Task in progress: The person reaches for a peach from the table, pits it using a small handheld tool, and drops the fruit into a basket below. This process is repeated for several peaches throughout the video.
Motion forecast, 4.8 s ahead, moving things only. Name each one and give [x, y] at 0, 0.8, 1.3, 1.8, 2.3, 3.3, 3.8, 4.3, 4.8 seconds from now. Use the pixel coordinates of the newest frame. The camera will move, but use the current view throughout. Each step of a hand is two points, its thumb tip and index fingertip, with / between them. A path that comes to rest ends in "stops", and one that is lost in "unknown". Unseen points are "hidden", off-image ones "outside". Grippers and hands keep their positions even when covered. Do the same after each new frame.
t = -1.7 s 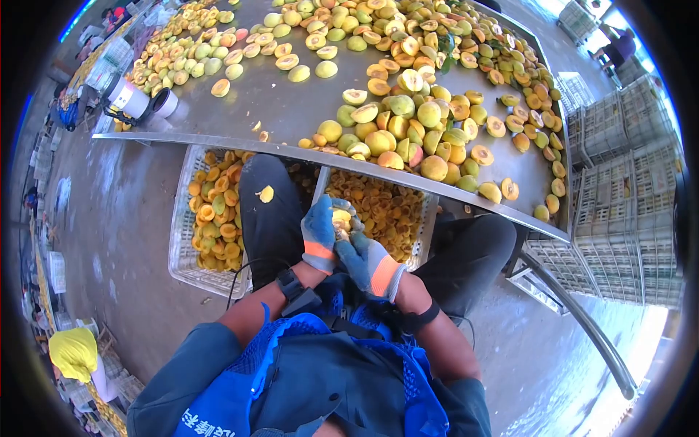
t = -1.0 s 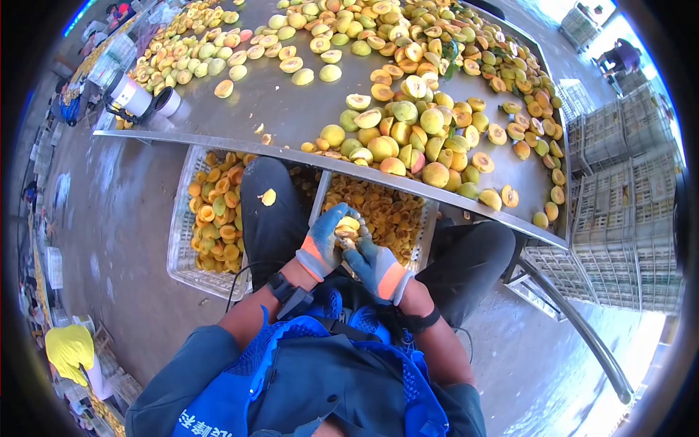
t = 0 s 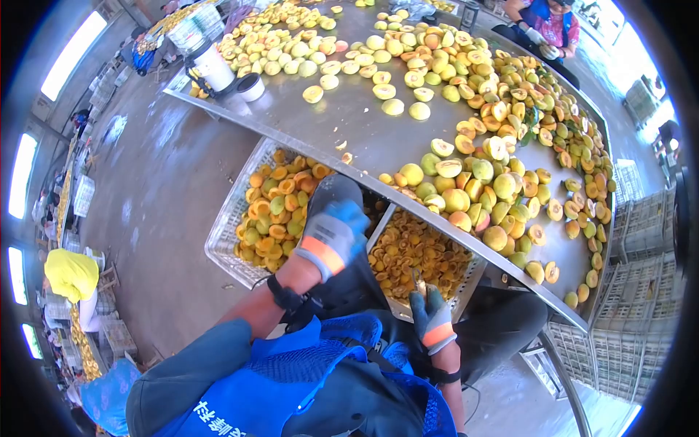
small metal pitting tool: [421, 286] [445, 281] [436, 249] [429, 258] [423, 261] [416, 267] [416, 276] [415, 284] [411, 288]
yellow-green peach half: [412, 174] [420, 162] [421, 236] [423, 246] [422, 249] [418, 258] [418, 267] [419, 272] [389, 241]
left hand: [368, 246]/[370, 223] [419, 164]/[421, 155] [432, 242]/[428, 217] [421, 235]/[429, 231] [422, 235]/[432, 244] [412, 238]/[428, 250] [417, 245]/[429, 265] [420, 248]/[430, 268] [377, 215]/[393, 226]
right hand: [414, 295]/[419, 292] [436, 297]/[442, 288] [436, 266]/[435, 260] [426, 268]/[425, 262] [420, 275]/[411, 271] [422, 276]/[406, 293] [423, 282]/[409, 301] [423, 290]/[408, 305] [417, 301]/[406, 311]

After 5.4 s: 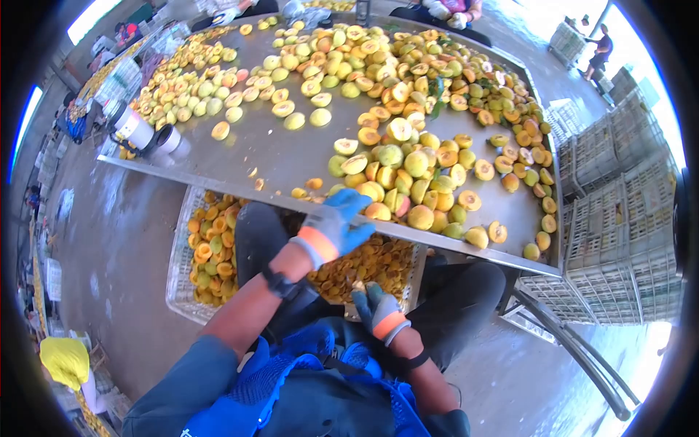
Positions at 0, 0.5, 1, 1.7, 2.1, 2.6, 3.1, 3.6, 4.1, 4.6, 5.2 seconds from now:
small metal pitting tool: [358, 287] [374, 283] [361, 260] [347, 266] [341, 268] [337, 269] [337, 267] [335, 270] [334, 275] [339, 275] [335, 286]
orange peach half with red blush: [377, 212] [376, 209] [335, 237] [332, 258] [329, 262] [330, 261] [328, 260] [328, 263] [330, 266] [337, 264] [340, 274]
left hand: [362, 225]/[362, 201] [379, 213]/[377, 198] [313, 223]/[334, 218] [316, 250]/[330, 239] [318, 257]/[330, 243] [323, 255]/[331, 249] [316, 251]/[328, 244] [321, 256]/[329, 250] [320, 248]/[334, 256] [330, 247]/[341, 258] [345, 270]/[343, 272]
right hand: [356, 295]/[365, 294] [372, 291]/[374, 290] [360, 276]/[359, 272] [346, 278]/[350, 280] [339, 281]/[346, 281] [336, 282]/[339, 282] [333, 279]/[342, 279] [330, 292]/[333, 280] [332, 281]/[325, 286] [336, 282]/[335, 290] [343, 286]/[337, 306]

